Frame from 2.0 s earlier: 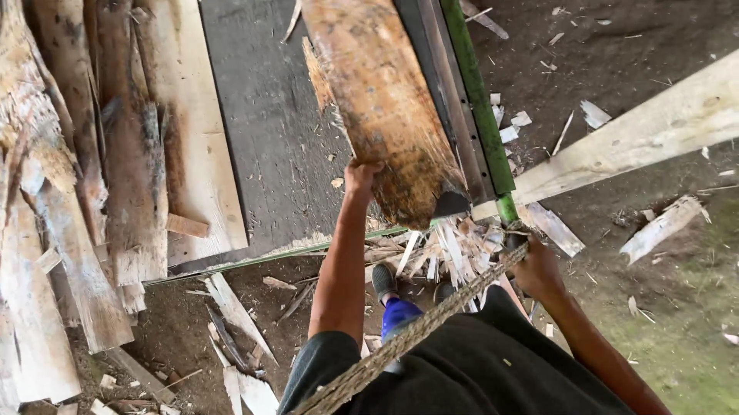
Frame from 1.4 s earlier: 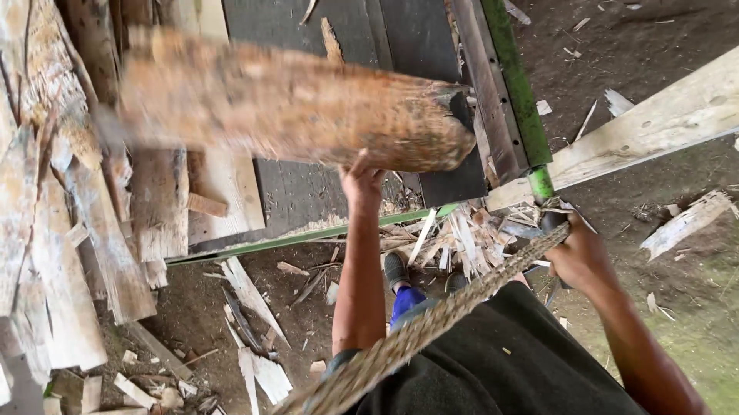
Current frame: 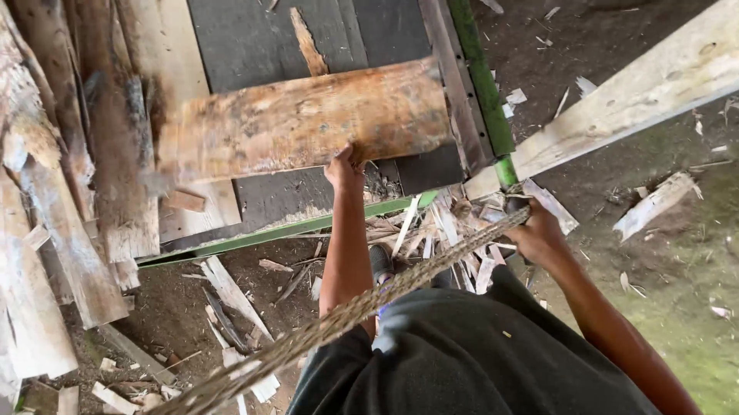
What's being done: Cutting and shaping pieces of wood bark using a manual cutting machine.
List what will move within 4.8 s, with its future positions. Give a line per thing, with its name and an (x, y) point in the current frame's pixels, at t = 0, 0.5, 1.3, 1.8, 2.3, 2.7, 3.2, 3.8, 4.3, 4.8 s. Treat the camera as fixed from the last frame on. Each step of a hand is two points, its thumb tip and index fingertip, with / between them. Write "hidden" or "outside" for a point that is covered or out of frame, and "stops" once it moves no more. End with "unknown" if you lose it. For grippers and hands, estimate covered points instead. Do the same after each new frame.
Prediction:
long orange-brown bark sheet: (306, 121) (353, 167) (331, 144) (311, 131) (307, 111) (313, 109) (305, 120) (326, 163) (330, 172) (266, 188)
green cutter lever with blade and black handle: (476, 86) (477, 81) (477, 86) (479, 82) (471, 97) (500, 72) (465, 88) (474, 69) (453, 74) (428, 90)
left hand: (348, 146)/(350, 147) (307, 193)/(306, 187) (304, 212)/(317, 227) (264, 193)/(231, 198) (246, 161)/(213, 157) (249, 159)/(215, 157) (238, 164)/(209, 170) (279, 202)/(245, 206) (355, 238)/(347, 231) (294, 297)/(287, 281)
right hand: (504, 227)/(512, 203) (516, 226)/(525, 195) (518, 225)/(528, 204) (521, 234)/(532, 205) (516, 230)/(520, 205) (553, 213)/(549, 186) (497, 228)/(502, 219) (522, 221)/(520, 211) (497, 222)/(500, 223) (437, 241)/(420, 225)

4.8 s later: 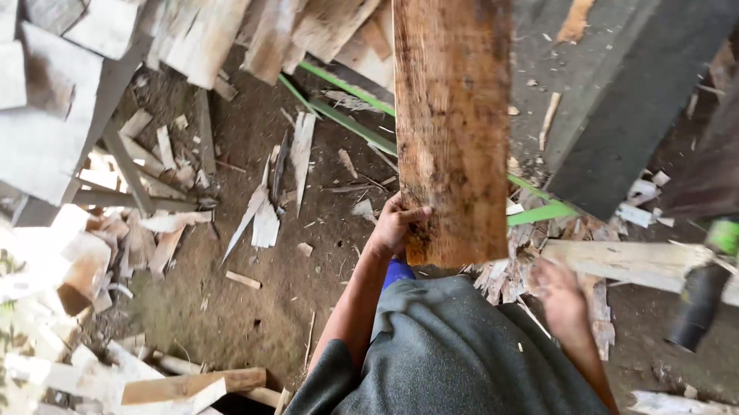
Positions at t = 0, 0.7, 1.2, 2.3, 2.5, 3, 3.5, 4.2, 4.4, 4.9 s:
long orange-brown bark sheet: (453, 115) (199, 92) hidden outside stops
wide bark sheet with V-shaped notch: hidden hidden hidden outside outside outside outside outside outside (374, 78)
left hand: (429, 208)/(430, 191) (257, 191)/(254, 180) (50, 132)/(68, 133) (211, 38)/(190, 41) (214, 15)/(191, 26) (194, 16)/(186, 26) (204, 4)/(206, 4) outside (287, 43)/(298, 51) (314, 126)/(337, 128)
right hand: (574, 273)/(558, 250) (368, 178)/(362, 156) (379, 184)/(371, 179) (414, 177)/(412, 177) (403, 176)/(403, 175) (378, 157)/(382, 157) (339, 125)/(344, 126) outside/(298, 3) (323, 13)/(339, 15) (425, 121)/(429, 111)

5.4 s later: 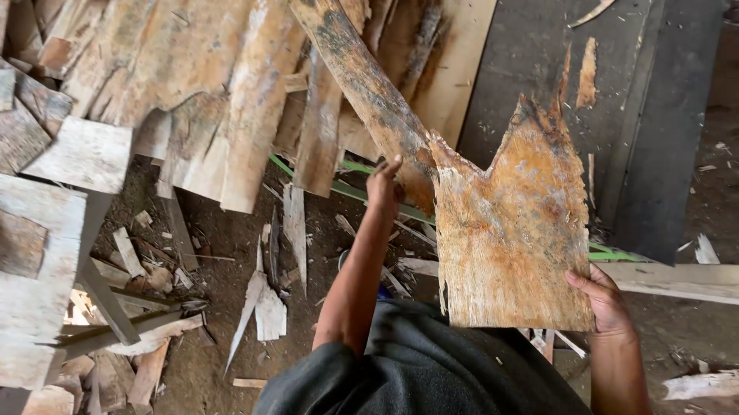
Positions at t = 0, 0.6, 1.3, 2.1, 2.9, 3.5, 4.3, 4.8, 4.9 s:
wide bark sheet with V-shaped notch: (512, 236) (533, 256) (551, 232) (538, 213) (581, 271) (598, 258) (621, 203) stops
long narrow bark strip with dark patches: (364, 83) (417, 81) (449, 63) (450, 62) (473, 82) stops
left hand: (402, 160)/(392, 164) (423, 130)/(413, 131) (410, 127)/(404, 120) (458, 110)/(452, 85) (494, 116)/(483, 88) (530, 268)/(527, 263) (556, 206)/(554, 197) (560, 210)/(562, 193) (559, 210)/(561, 194)
right hand: (571, 275)/(565, 256) (574, 297)/(575, 275) (593, 272)/(601, 257) (567, 262)/(567, 251) (571, 340)/(578, 332) (627, 311)/(625, 296) (725, 375)/(735, 354) outside outside

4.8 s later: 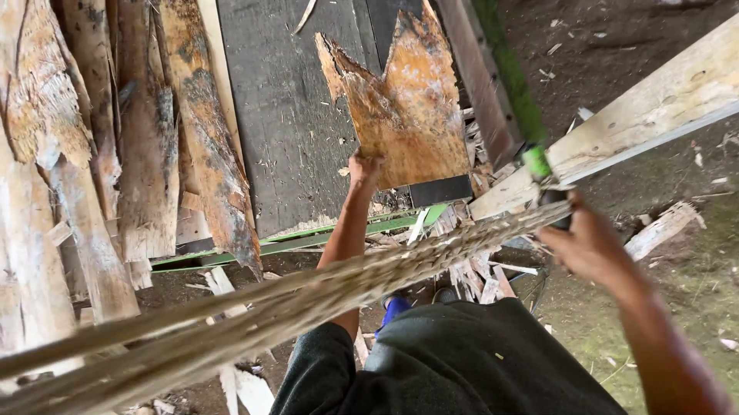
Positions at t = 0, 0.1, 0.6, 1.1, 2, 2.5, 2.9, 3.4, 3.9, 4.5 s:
green cutter lever with blade and black handle: (499, 81) (505, 75) (478, 100) (491, 97) (497, 114) stops
wide bark sheet with V-shaped notch: (406, 124) (408, 126) (412, 127) (414, 147) (406, 208) (406, 205) (398, 193) (405, 188) (397, 194) (370, 230)
thin bark sliver: hidden hidden hidden (454, 109) (454, 145) (543, 185) hidden hidden hidden hidden
left hand: (383, 160)/(377, 145) (382, 160)/(377, 146) (384, 165)/(380, 155) (383, 186)/(376, 176) (377, 248)/(373, 238) (372, 245)/(371, 231) (375, 233)/(368, 216) (452, 167)/(432, 146) (436, 228)/(435, 187) (404, 278)/(403, 252)
right hand: (535, 231)/(550, 201) (548, 222)/(555, 195) (504, 239)/(520, 215) (524, 241)/(528, 213) (475, 206)/(472, 216) (518, 211)/(507, 216) (518, 213)/(507, 222) (506, 234)/(503, 241) (522, 253)/(516, 251) (458, 194)/(456, 195)

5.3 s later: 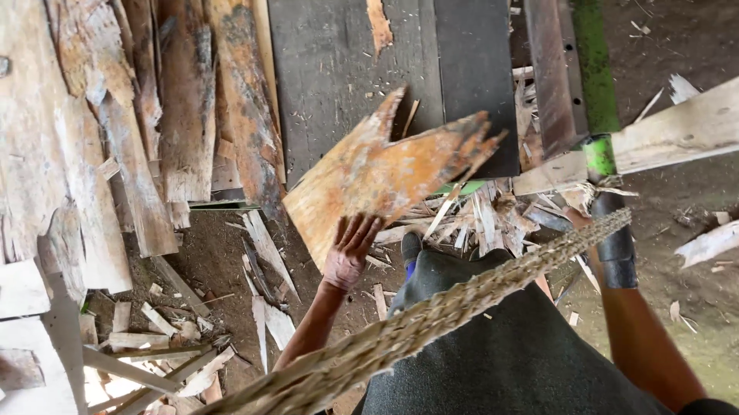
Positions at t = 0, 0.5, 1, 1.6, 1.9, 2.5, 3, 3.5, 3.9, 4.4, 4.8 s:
green cutter lever with blade and black handle: (577, 75) (577, 75) (577, 75) (577, 75) (577, 75) (568, 40) (555, 42) (580, 11) (522, 51) (550, 32) (555, 38)
wide bark sheet with V-shaped notch: (369, 184) (339, 174) (361, 184) (304, 146) (382, 119) (433, 122) (463, 56) (458, 56) (454, 66) (440, 81) (407, 98)
left hand: (363, 235)/(379, 217) (327, 221)/(338, 210) (348, 240)/(361, 224) (255, 215)/(255, 194) (331, 163)/(321, 144) (396, 174)/(393, 154) (417, 109)/(416, 85) (417, 102)/(418, 83) (416, 105)/(411, 90) (394, 135)/(389, 103) (318, 120)/(300, 121)
right hand: (566, 207)/(585, 190) (547, 197)/(534, 193) (482, 189)/(476, 191) (541, 209)/(540, 204) (536, 204)/(524, 200) (601, 215)/(597, 173) (568, 219)/(587, 170) (593, 197)/(616, 155) (549, 217)/(573, 190) (573, 225)/(590, 192) (578, 222)/(595, 188)

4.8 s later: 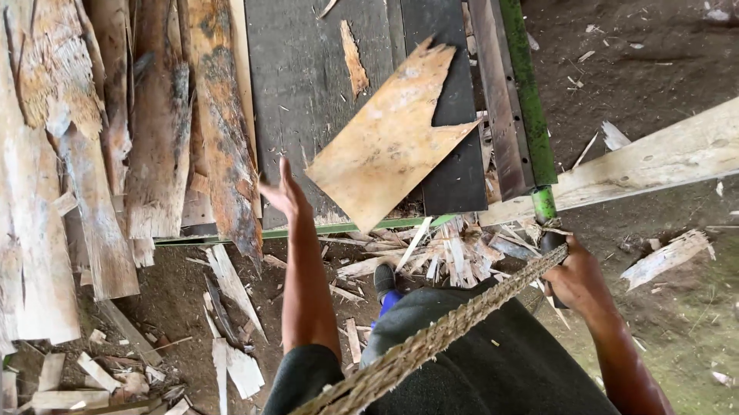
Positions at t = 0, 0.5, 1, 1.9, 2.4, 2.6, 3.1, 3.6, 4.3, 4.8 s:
green cutter lever with blade and black handle: (520, 101) (509, 101) (514, 103) (525, 104) (529, 112) (527, 112) (509, 117) (516, 114) (522, 121) (527, 119)
wide bark sheet with V-shaped notch: (387, 144) (378, 146) (382, 147) (387, 122) (432, 98) (427, 89) (435, 86) (443, 88) (381, 102) (389, 143)
left hand: (300, 163)/(281, 162) (367, 206)/(330, 202) (402, 203)/(414, 208) (358, 135)/(344, 121) (403, 129)/(391, 107) (400, 118)/(388, 95) (400, 111)/(390, 92) (409, 102)/(405, 87) (377, 142)/(363, 136) (410, 177)/(410, 174)
right hand: (547, 267)/(559, 236) (529, 259)/(540, 247) (538, 264)/(537, 252) (531, 266)/(549, 248) (530, 267)/(547, 249) (533, 267)/(551, 248) (518, 265)/(539, 239) (518, 267)/(535, 246) (532, 271)/(544, 255) (552, 280)/(560, 243)

